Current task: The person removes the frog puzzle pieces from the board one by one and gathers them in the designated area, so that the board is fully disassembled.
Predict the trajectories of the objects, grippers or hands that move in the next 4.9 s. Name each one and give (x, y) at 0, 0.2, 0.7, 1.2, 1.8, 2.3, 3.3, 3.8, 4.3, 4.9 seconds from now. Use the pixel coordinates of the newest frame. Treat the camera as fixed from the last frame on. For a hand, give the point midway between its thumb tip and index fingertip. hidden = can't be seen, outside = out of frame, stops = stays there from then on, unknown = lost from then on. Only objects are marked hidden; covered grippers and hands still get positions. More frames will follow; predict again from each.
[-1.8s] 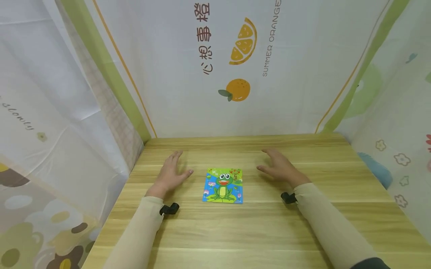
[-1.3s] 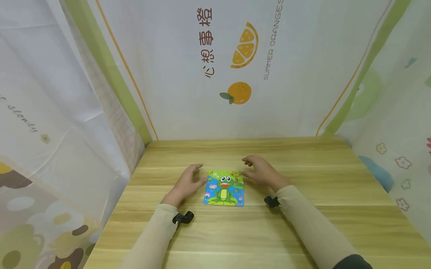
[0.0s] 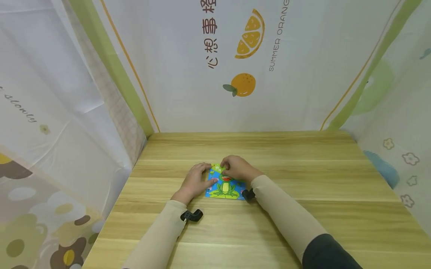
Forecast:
green and blue corner puzzle piece: (215, 169) (216, 169) (215, 169) (216, 169) (216, 169) (218, 169) (228, 162) (244, 162) (255, 164) (257, 166)
right hand: (218, 172) (218, 172) (218, 172) (217, 172) (217, 171) (217, 170) (227, 161) (245, 160) (256, 162) (258, 163)

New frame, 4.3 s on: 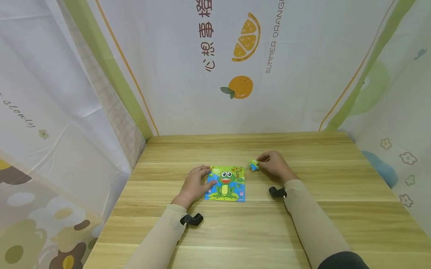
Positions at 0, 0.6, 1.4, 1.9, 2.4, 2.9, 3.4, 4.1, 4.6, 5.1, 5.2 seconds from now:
right hand: (254, 163) (257, 164) (257, 164) (251, 162) (241, 164) (233, 168) (227, 172) stops

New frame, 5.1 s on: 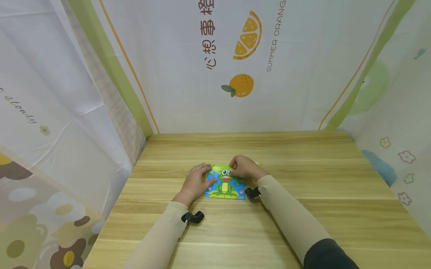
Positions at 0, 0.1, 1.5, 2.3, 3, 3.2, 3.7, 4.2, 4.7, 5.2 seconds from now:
frog eyes puzzle piece: (226, 170) (226, 170) (227, 170) (230, 168) (242, 164) (246, 162) (257, 160) (265, 162) (270, 163) (273, 165)
right hand: (227, 171) (227, 171) (227, 170) (231, 168) (245, 164) (249, 162) (260, 160) (268, 162) (272, 162) (275, 164)

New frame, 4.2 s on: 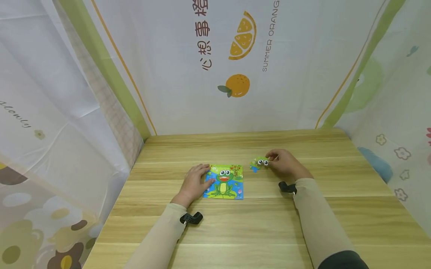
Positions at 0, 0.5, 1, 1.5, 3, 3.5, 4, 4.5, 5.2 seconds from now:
frog eyes puzzle piece: (262, 161) (268, 162) (271, 164) stops
left hand: (209, 174) (209, 174) (209, 174) (209, 174) (210, 173) (220, 178) (228, 183) stops
right hand: (265, 161) (269, 161) (272, 163) (273, 164) (268, 162) (255, 161) (244, 163) (236, 167) (235, 170)

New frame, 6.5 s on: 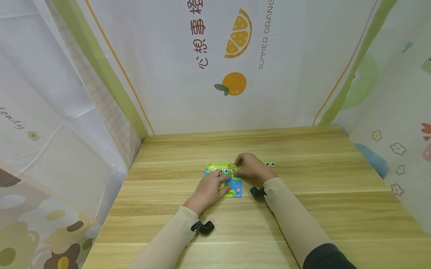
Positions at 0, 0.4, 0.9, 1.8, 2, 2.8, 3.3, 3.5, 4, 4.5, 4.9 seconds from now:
green corner puzzle piece with reeds: (234, 168) (235, 168) (236, 168) (242, 164) (248, 164) (266, 160) (276, 160) (280, 161) (284, 163) stops
right hand: (231, 171) (231, 171) (232, 171) (240, 166) (245, 165) (265, 160) (275, 161) (278, 161) (283, 162) stops

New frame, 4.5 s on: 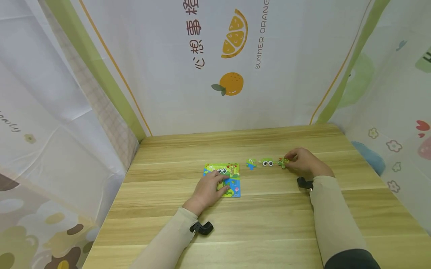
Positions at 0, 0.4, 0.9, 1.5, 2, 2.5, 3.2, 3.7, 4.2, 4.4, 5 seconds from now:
left hand: (227, 183) (227, 183) (226, 183) (223, 180) (212, 178) (208, 178) stops
right hand: (283, 163) (282, 163) (282, 162) (279, 159) (264, 157) (248, 161) (233, 165) (222, 173) (215, 178) (213, 178) (212, 179)

